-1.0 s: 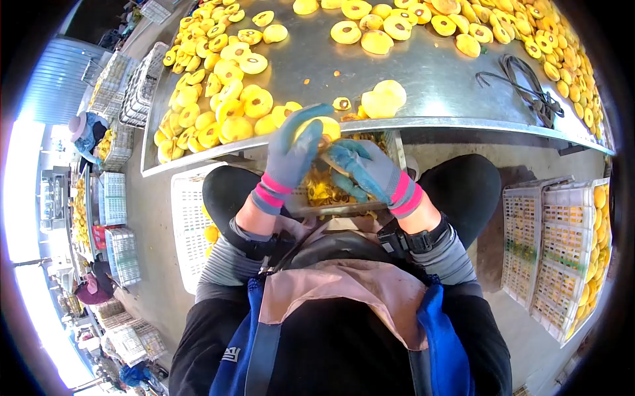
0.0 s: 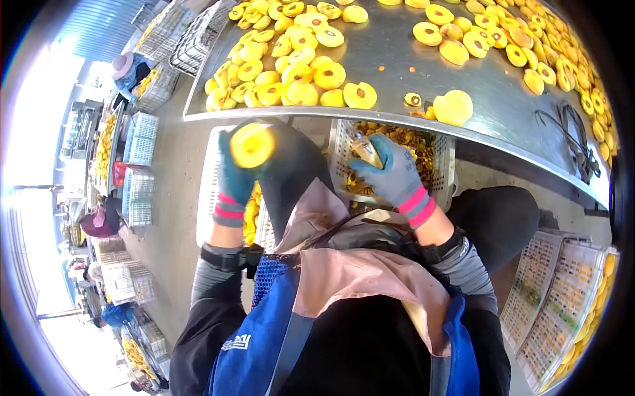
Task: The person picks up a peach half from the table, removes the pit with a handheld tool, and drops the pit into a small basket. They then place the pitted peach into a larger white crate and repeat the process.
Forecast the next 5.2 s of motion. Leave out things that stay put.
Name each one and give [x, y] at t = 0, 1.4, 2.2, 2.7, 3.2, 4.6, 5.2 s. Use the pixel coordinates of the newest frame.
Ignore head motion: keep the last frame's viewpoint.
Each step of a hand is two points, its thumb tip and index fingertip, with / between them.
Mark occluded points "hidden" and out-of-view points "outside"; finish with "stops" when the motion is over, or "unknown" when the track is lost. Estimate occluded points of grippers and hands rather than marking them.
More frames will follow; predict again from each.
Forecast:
metal pitting tool: [365, 150] [473, 126] [433, 111] [413, 118] [419, 123] [412, 162] [396, 146]
yellow peach half: [447, 111] [435, 88] [394, 131] [398, 106] [400, 103] [396, 117] [393, 126]
left hand: [262, 154]/[251, 129] [441, 108]/[436, 68] [401, 157]/[399, 104] [404, 112]/[398, 81] [388, 105]/[389, 81] [396, 115]/[399, 96] [396, 126]/[403, 116]
right hand: [352, 167]/[363, 149] [464, 134]/[460, 127] [415, 128]/[427, 110] [407, 132]/[417, 127] [413, 134]/[419, 127] [404, 145]/[394, 163] [398, 153]/[398, 143]

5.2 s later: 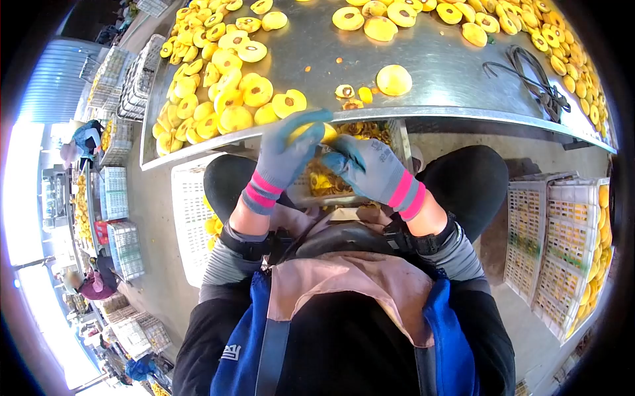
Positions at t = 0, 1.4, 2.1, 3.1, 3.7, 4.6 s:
metal pitting tool: [325, 151] [389, 116] [356, 104] [344, 124] [359, 157] hidden
yellow peach half: [394, 80] [384, 61] [336, 92] [335, 111] [325, 115] [226, 157]
left hand: [319, 130]/[326, 118] [392, 58]/[396, 50] [326, 88]/[334, 66] [332, 96]/[338, 84] [337, 113]/[335, 91] [210, 152]/[232, 130]
right hand: [327, 159]/[328, 147] [381, 129]/[389, 106] [349, 123]/[362, 96] [342, 137]/[350, 121] [339, 143]/[335, 144] [345, 175]/[352, 158]

